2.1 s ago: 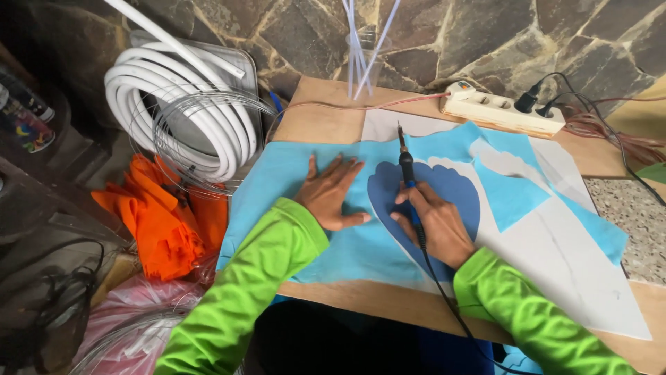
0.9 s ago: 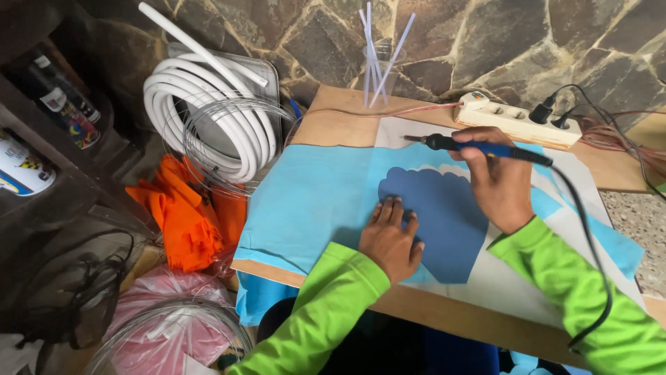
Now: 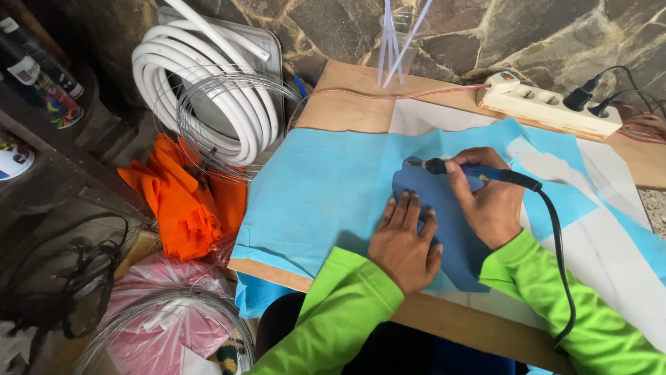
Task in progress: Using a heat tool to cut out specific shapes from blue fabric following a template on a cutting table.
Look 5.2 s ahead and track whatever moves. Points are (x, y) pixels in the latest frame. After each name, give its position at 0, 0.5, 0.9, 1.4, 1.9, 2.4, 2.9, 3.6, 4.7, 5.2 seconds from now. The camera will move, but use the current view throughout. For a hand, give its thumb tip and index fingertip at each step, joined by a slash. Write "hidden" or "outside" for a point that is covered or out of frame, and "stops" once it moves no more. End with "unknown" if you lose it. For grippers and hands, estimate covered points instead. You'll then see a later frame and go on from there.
blue soldering iron: (473, 171) (473, 176) (471, 178) (466, 181) (466, 187) (466, 190) (468, 190) (474, 176) (462, 181) (462, 191)
right hand: (451, 159)/(457, 163) (450, 165)/(458, 168) (446, 168)/(455, 172) (441, 170)/(449, 175) (437, 174)/(447, 180) (440, 177)/(448, 184) (441, 177)/(448, 185) (454, 165)/(459, 168) (436, 168)/(447, 175) (435, 174)/(445, 182)

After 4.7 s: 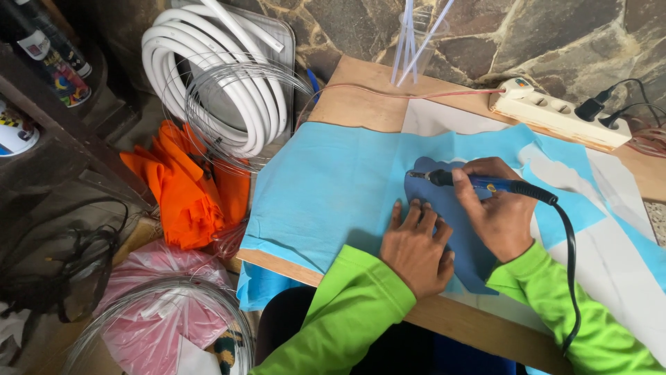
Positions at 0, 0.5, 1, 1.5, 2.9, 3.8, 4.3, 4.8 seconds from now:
blue soldering iron: (481, 182) (482, 191) (486, 197) (483, 198) (480, 182) (481, 191) (492, 196) (635, 240)
right hand: (455, 167)/(465, 176) (455, 174)/(464, 182) (463, 182)/(468, 189) (461, 182)/(466, 188) (462, 166)/(470, 172) (461, 175)/(465, 182) (468, 179)/(472, 189) unknown

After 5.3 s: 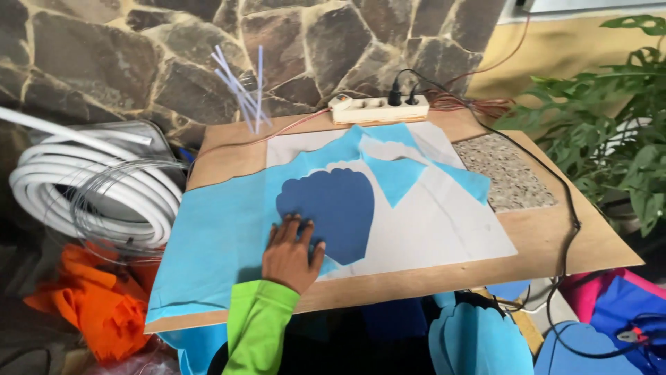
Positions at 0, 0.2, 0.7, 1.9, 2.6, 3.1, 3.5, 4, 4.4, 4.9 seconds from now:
blue soldering iron: (497, 171) (525, 168) (490, 184) (477, 176) (490, 175) stops
light blue fabric sheet: (222, 234) (222, 234) (222, 234) (222, 234) (222, 234) (222, 234) (222, 234) (206, 238) (209, 253) (213, 253)
left hand: (321, 244)/(311, 222) (323, 246)/(312, 224) (322, 247)/(313, 225) (320, 246)/(311, 225) (319, 248)/(310, 226) (322, 248)/(312, 226) (316, 250)/(310, 225) (268, 219)/(264, 194) (263, 243)/(248, 207) (342, 373)/(348, 343)
right hand: (619, 149)/(599, 127) (517, 171)/(518, 164) (516, 178)/(479, 170) (483, 238)/(511, 246) (526, 229)/(549, 245) (392, 231)/(388, 214) (307, 219)/(291, 206) (306, 218)/(291, 205) (306, 218)/(291, 203) (345, 268)/(327, 234)

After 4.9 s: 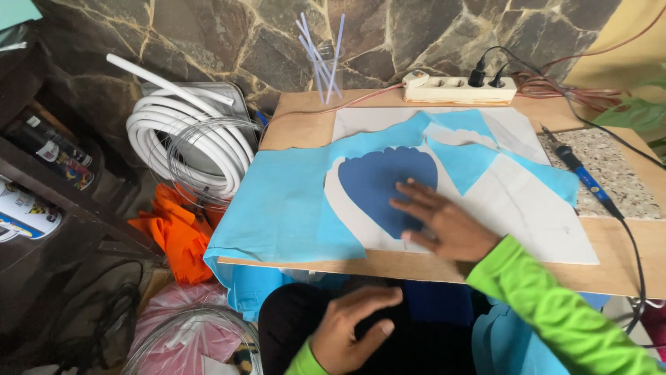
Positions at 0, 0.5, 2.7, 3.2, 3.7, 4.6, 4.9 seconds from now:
dark blue petal template: (388, 187) (417, 249) (403, 196) stops
light blue fabric petal: hidden hidden (408, 373) outside outside outside outside
stack of light blue fabric petals: (510, 344) (510, 344) (510, 344) (510, 344) outside outside outside
left hand: (392, 323)/(400, 299) (391, 301)/(409, 293) outside outside outside outside/(484, 342) outside/(477, 362)
right hand: (403, 236)/(390, 202) (432, 327)/(426, 290) (454, 308)/(467, 296) outside/(488, 367) outside outside outside

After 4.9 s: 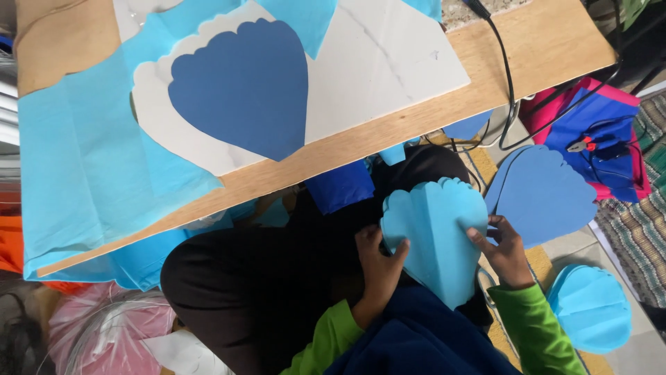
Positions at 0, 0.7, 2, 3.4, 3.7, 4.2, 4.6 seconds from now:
dark blue petal template: (243, 87) (243, 87) (250, 89) (219, 109) (204, 15) outside outside
light blue fabric sheet: (86, 167) (86, 167) (100, 160) (151, 150) (195, 124) (155, 205) (62, 282)
light blue fabric petal: (437, 235) (442, 222) hidden hidden hidden hidden hidden
stack of light blue fabric petals: (435, 237) (439, 224) (394, 216) stops
left hand: (406, 240)/(392, 231) (398, 201)/(391, 199) (223, 143)/(158, 119) (81, 63)/(56, 30) (122, 90)/(81, 58) (21, 172)/(26, 146) outside
right hand: (467, 229)/(477, 221) (465, 221)/(502, 199) (289, 160)/(270, 131) (301, 150)/(274, 148) (323, 37)/(310, 38) outside outside/(11, 171)

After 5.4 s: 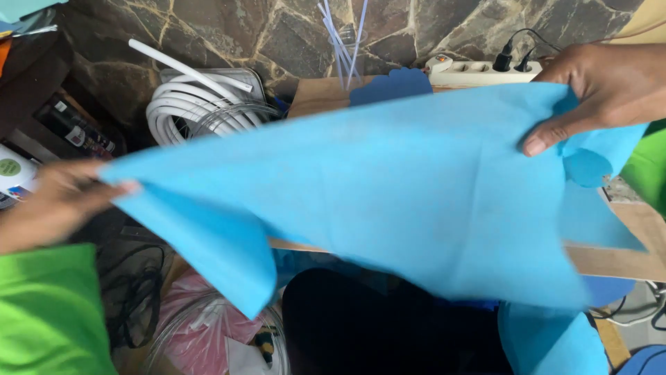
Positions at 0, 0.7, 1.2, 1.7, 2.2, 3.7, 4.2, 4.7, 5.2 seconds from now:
dark blue petal template: (391, 86) (391, 86) (391, 86) (391, 86) (391, 86) (426, 153) (410, 165) (411, 162) (416, 156)
light blue fabric sheet: (390, 182) (377, 114) (341, 139) (359, 176) (351, 155) (351, 155) (351, 155) (331, 160) (318, 167)
left hand: (137, 194)/(146, 184) (132, 146)/(108, 140) (110, 198)/(119, 208) (192, 237)/(183, 183) (416, 205)/(411, 174) (390, 173)/(394, 158) (382, 167)/(367, 141) (395, 172)/(382, 152) (412, 172)/(391, 151)

